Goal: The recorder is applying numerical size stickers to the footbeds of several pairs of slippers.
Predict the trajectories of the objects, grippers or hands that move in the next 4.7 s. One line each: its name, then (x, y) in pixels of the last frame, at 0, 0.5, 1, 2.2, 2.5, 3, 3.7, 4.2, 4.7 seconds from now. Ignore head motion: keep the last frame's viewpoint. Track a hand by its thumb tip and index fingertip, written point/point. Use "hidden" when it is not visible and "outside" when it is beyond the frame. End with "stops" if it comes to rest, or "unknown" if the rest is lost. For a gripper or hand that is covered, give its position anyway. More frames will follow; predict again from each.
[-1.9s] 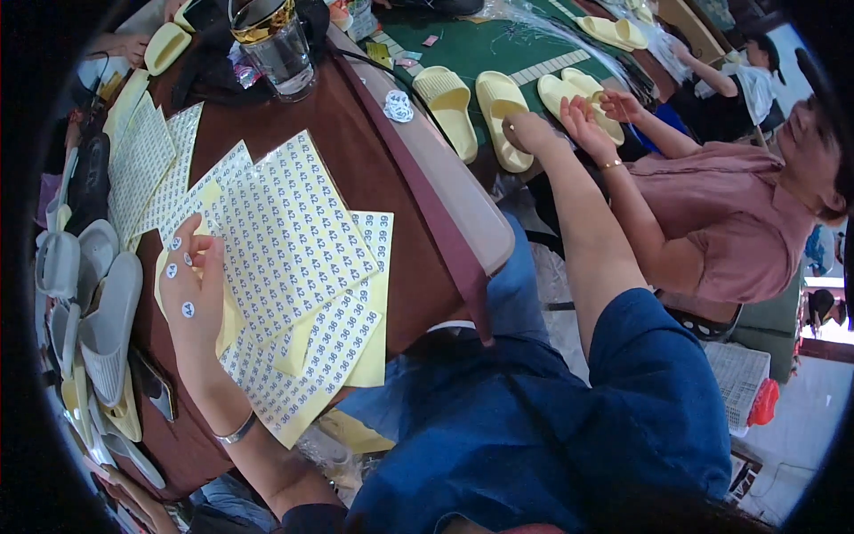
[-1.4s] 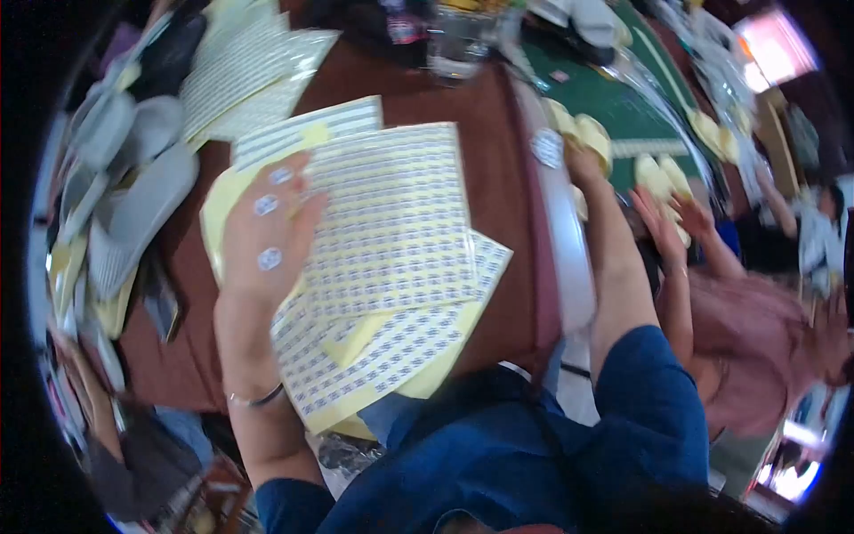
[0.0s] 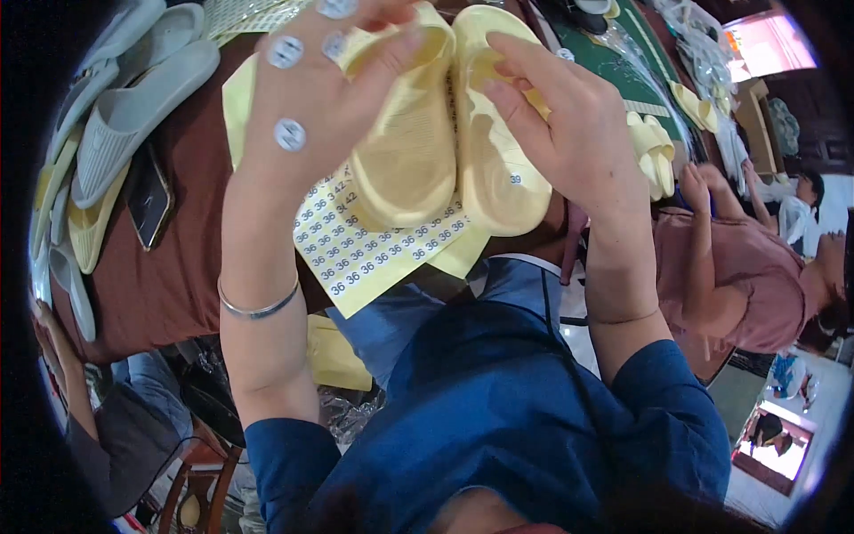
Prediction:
pale yellow slipper (left foot): (403, 120) (391, 79) (391, 79) (391, 79) (391, 79) (396, 119) outside hidden hidden
pale yellow slipper (right foot): (499, 123) (509, 105) (509, 105) (509, 105) (509, 105) (489, 91) (610, 69) hidden hidden
round size 42 sticker: (334, 45) (498, 184) (498, 185) (517, 164) (510, 159) (428, 32) (209, 44) (265, 31) (234, 25)
left hand: (409, 38)/(415, 0) (484, 200)/(512, 174) (489, 200)/(494, 174) (483, 192)/(506, 157) (477, 187)/(514, 151) (425, 70)/(446, 28) outside outside outside
right hand: (494, 90)/(497, 54) (540, 178)/(543, 159) (516, 185)/(514, 167) (541, 170)/(545, 157) (532, 196)/(528, 184) (470, 137)/(467, 107) outside unknown

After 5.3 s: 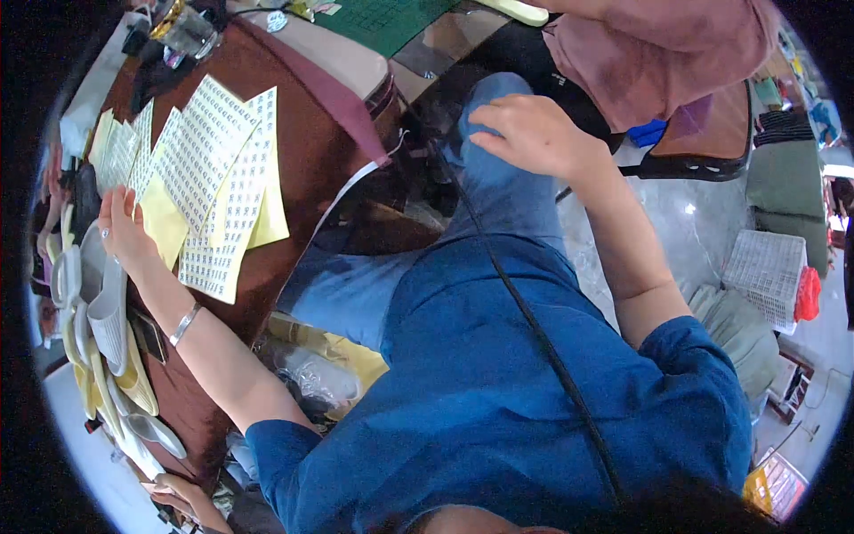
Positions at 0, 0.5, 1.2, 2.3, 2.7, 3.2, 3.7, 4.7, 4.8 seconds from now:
sheet of size 42 stickers: (207, 150) (207, 150) (207, 150) (207, 150) (207, 150) (208, 156) (217, 165) (222, 182) (222, 182)
round size 42 sticker: (104, 234) hidden hidden (124, 233) (119, 210) (160, 164) (160, 176) (157, 182) (155, 182)
left hand: (117, 194)/(113, 191) (156, 173)/(152, 158) (201, 77)/(193, 66) (156, 209)/(131, 207) (147, 193)/(128, 189) (193, 188)/(156, 155) (199, 182)/(160, 176) (197, 190)/(163, 186) (198, 190)/(162, 185)
right hand: (480, 141)/(483, 125) (454, 195)/(465, 191) (434, 176)/(442, 177) (454, 172)/(466, 169) outside (229, 151)/(215, 147) (235, 145)/(214, 113) (238, 137)/(218, 126) (238, 137)/(218, 128)

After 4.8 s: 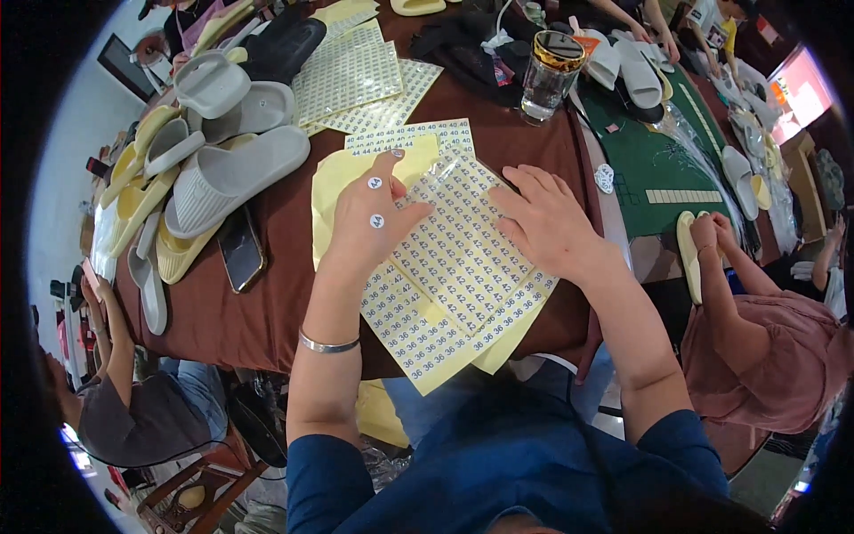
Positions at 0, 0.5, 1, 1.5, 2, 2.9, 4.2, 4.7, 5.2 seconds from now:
sheet of size 42 stickers: (460, 240) (465, 236) (470, 185) (477, 179) stops
clear glass bottle: (547, 88) (547, 88) (547, 88) (547, 88) (546, 78) (636, 310) (665, 281) (673, 289) (702, 422)
gold bottle lid: (558, 51) (558, 51) (558, 51) (558, 49) (558, 48) (730, 331) (734, 296) (686, 191) (572, 178)
round size 42 sticker: (398, 152) (406, 158) (354, 158) (358, 158) (378, 133) (699, 220) (678, 199) hidden hidden
left hand: (431, 215)/(398, 160) (445, 227)/(402, 162) (414, 163)/(385, 123) (408, 157)/(366, 120) (424, 172)/(392, 126) (652, 384)/(718, 236) (676, 314)/(696, 192) (626, 124)/(637, 107) (529, 144)/(539, 141)
right hand: (505, 224)/(496, 194) (501, 215)/(515, 184) (534, 171)/(548, 141) (540, 159)/(568, 122) (514, 82)/(561, 58) (573, 351)/(660, 234) (631, 294)/(676, 254) (625, 302)/(689, 258) (657, 378)/(712, 340)

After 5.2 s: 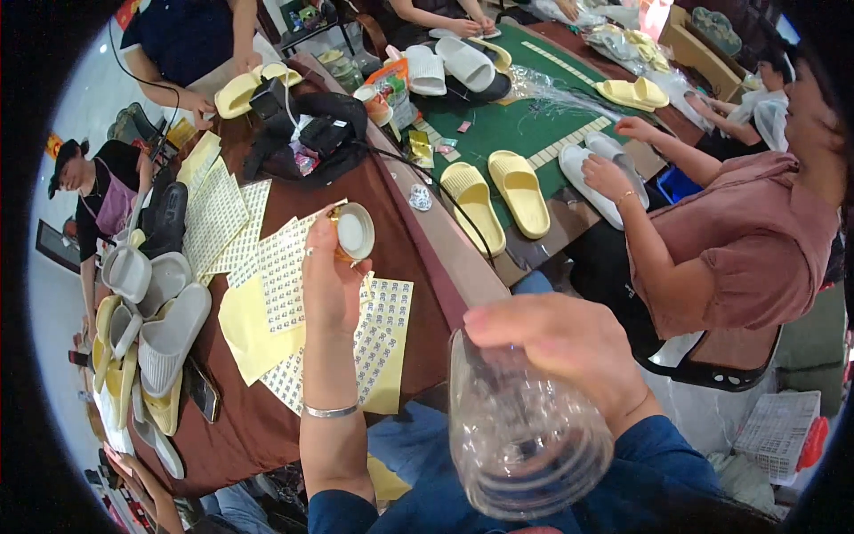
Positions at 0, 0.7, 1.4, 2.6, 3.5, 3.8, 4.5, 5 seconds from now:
clear glass bottle: (520, 421) (527, 531) outside outside outside outside outside (393, 267)
gold bottle lid: (351, 232) (342, 246) (338, 245) (344, 245) (336, 252) (334, 256) (328, 258) (270, 283)
left hand: (320, 221)/(337, 208) (342, 220)/(348, 206) (353, 218)/(353, 207) (358, 216)/(359, 206) (359, 216)/(360, 207) (361, 215)/(361, 205) (364, 224)/(358, 203) (370, 285)/(340, 213)
right hand: (453, 385)/(478, 327) (422, 497)/outside unknown

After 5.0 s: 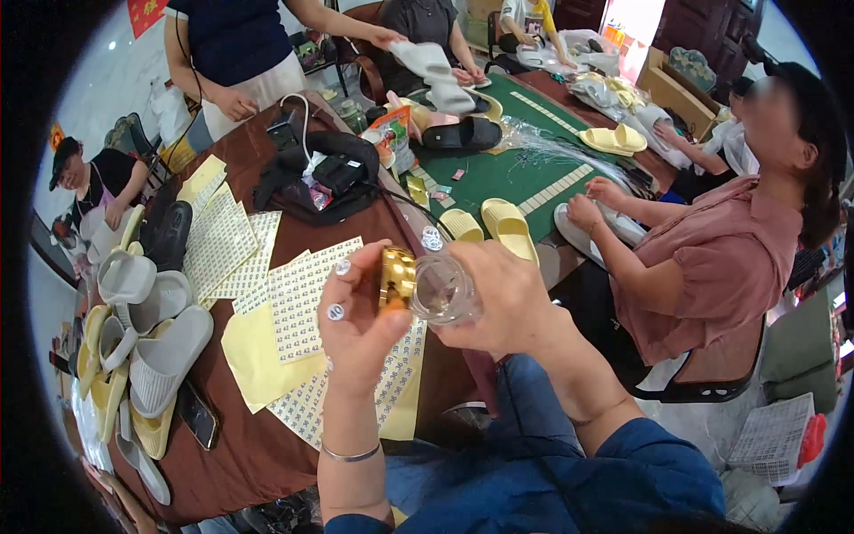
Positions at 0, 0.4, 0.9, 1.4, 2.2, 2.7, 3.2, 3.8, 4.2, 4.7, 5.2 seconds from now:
clear glass bottle: (446, 290) (433, 303) (440, 309) (425, 304) (458, 241) (288, 218) (277, 210) stops
gold bottle lid: (396, 283) (404, 291) (411, 295) (405, 292) (440, 208) (265, 188) (262, 180) stops
light grey slipper (left foot): (576, 232) (576, 232) (576, 232) (576, 232) (576, 232) (576, 232) (576, 232) (576, 232) (576, 232) (475, 207) (456, 226)
light grey slipper (right foot): (619, 222) (619, 222) (619, 222) (619, 222) (619, 222) (619, 222) (619, 222) (518, 208) (521, 203) (507, 184) (529, 212)
round size 42 sticker: (343, 267) (377, 272) (371, 273) (347, 270) (367, 261) (387, 298) (360, 298) (332, 291) (338, 295) (333, 291) (311, 288)
left hand: (406, 312)/(371, 247) (446, 316)/(398, 266) (450, 333)/(406, 254) (446, 324)/(367, 240) (449, 303)/(388, 244) (422, 302)/(405, 285) (395, 298)/(380, 282) (370, 290)/(360, 279) (374, 294)/(367, 285) (365, 296)/(356, 283) (225, 294)/(215, 274)
right hand: (440, 322)/(452, 247) (427, 324)/(434, 258) (424, 336)/(436, 265) (418, 337)/(432, 265) (432, 263)/(454, 198) (282, 237)/(301, 179) (267, 228)/(288, 176) (502, 206)/(511, 199) (494, 210)/(506, 193) (490, 191)/(494, 188) (515, 176)/(511, 154)

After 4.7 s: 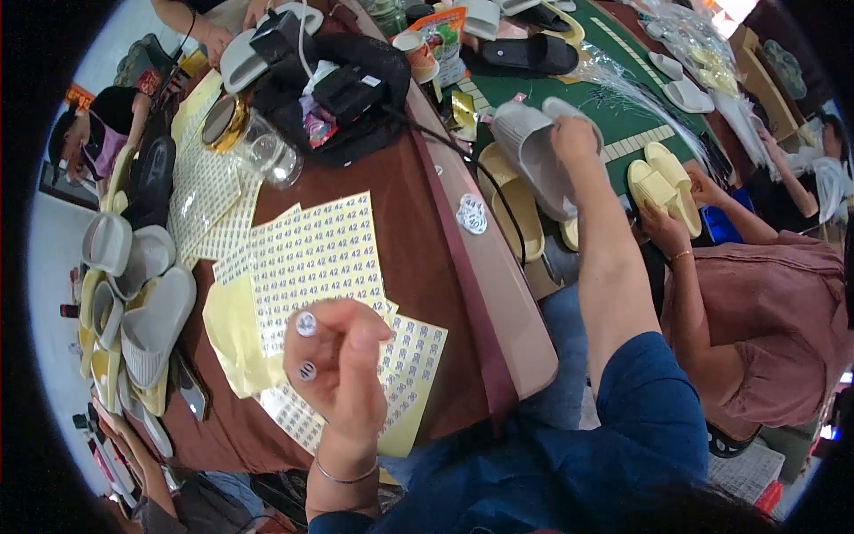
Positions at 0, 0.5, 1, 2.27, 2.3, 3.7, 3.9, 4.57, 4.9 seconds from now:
light grey slipper (left foot): (534, 158) (492, 331) hidden (322, 424) (321, 423) (352, 350) stops
light grey slipper (right foot): (576, 131) (631, 235) (383, 443) (440, 307) (436, 309) (422, 335) stops
round size 42 sticker: (306, 323) (273, 321) (241, 318) (458, 352) (457, 350) (452, 355) (449, 355) (434, 344) (427, 338)
left hand: (354, 328)/(341, 308) (163, 345)/(148, 312) (285, 337)/(258, 302) (440, 372)/(462, 348) (440, 371)/(462, 346) (442, 384)/(454, 364) (439, 390)/(451, 367) (439, 399)/(455, 378) (436, 380)/(451, 338)
right hand: (550, 129)/(555, 127) (620, 162)/(624, 126) (435, 275)/(418, 232) (505, 392)/(496, 379) (505, 391)/(497, 380) (462, 389)/(450, 384) (435, 406)/(415, 402) (431, 412)/(420, 410) (548, 373)/(550, 373)

